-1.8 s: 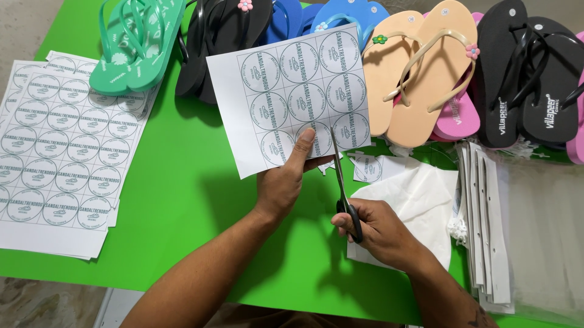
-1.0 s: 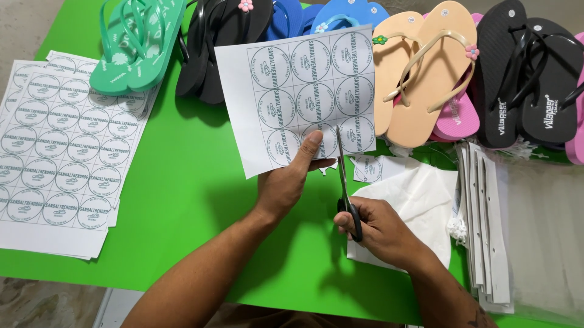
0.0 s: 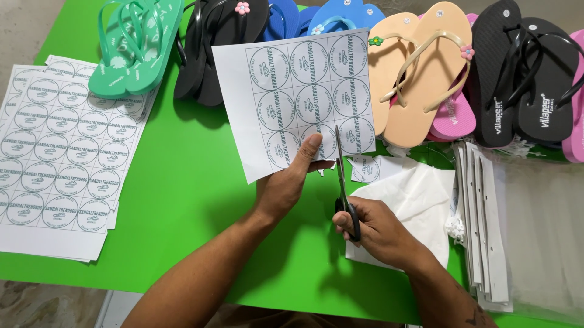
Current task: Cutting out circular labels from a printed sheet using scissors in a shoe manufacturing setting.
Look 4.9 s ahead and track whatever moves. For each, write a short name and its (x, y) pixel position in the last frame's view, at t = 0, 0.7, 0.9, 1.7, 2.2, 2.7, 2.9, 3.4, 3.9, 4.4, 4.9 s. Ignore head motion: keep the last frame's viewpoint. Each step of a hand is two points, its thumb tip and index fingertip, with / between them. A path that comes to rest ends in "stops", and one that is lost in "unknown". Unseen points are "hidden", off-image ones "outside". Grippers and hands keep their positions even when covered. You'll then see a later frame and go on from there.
printed sheet of circular labels: (297, 102) (302, 104) (302, 104) (316, 113) (315, 113) (313, 113) (325, 119) (323, 119) (322, 119) (326, 120) (330, 126)
black-handled scissors: (343, 186) (345, 184) (345, 184) (352, 183) (351, 182) (351, 182) (357, 180) (357, 180) (356, 179) (358, 178) (362, 175)
left hand: (321, 138)/(322, 127) (325, 140)/(326, 129) (323, 140)/(321, 122) (331, 146)/(336, 148) (332, 146)/(331, 134) (332, 146)/(333, 139) (349, 160)/(337, 142) (350, 163)/(339, 143) (344, 167)/(336, 149) (353, 161)/(340, 139) (356, 168)/(341, 142)
right hand: (335, 214)/(342, 231) (336, 210)/(344, 230) (336, 211)/(344, 229) (341, 208)/(343, 225) (341, 207)/(344, 227) (341, 206)/(345, 225) (346, 202)/(345, 221) (347, 203)/(345, 221) (346, 203)/(345, 222) (347, 202)/(345, 220) (350, 199)/(348, 219)

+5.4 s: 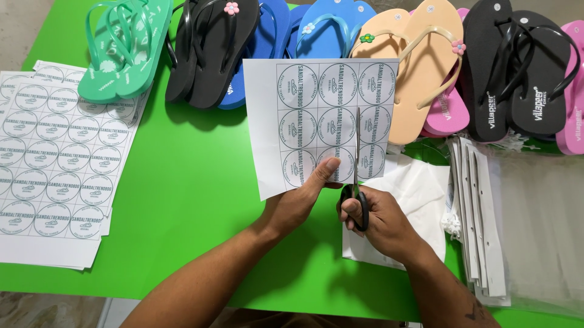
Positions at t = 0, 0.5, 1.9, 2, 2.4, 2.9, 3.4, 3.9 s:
printed sheet of circular labels: (320, 125) (322, 126) (325, 131) (329, 131) (330, 131) (329, 131) (333, 135) (333, 137)
left hand: (351, 166)/(332, 141) (350, 168)/(331, 142) (349, 169)/(338, 149) (355, 172)/(342, 149) (347, 167)/(331, 138) stops

